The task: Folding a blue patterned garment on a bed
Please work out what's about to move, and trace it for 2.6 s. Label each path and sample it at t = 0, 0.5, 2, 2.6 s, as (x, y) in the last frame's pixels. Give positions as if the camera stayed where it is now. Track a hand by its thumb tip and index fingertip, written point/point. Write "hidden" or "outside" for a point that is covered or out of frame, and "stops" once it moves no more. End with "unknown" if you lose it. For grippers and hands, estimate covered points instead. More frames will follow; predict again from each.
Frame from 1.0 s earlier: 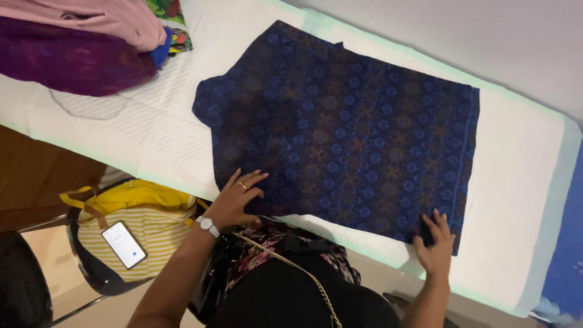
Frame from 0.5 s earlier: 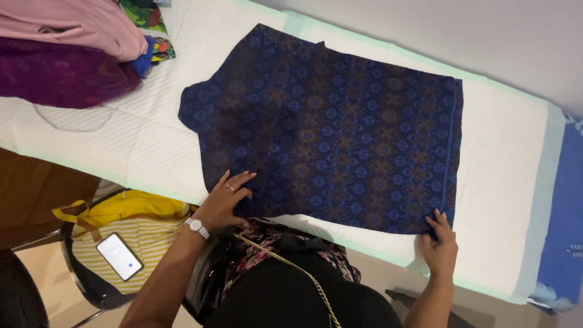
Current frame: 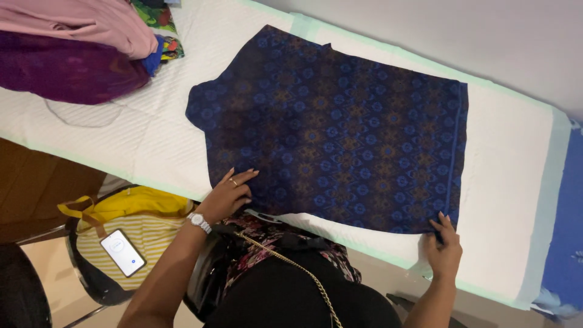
blue patterned shirt: (330, 137) (328, 126) (333, 115) (338, 115)
left hand: (250, 201)/(248, 199) (252, 175)/(251, 174) (244, 158)/(227, 167) (260, 118)/(268, 113)
right hand: (432, 235)/(432, 220) (444, 226)/(445, 217) (444, 169)/(463, 169) (443, 168)/(458, 169)

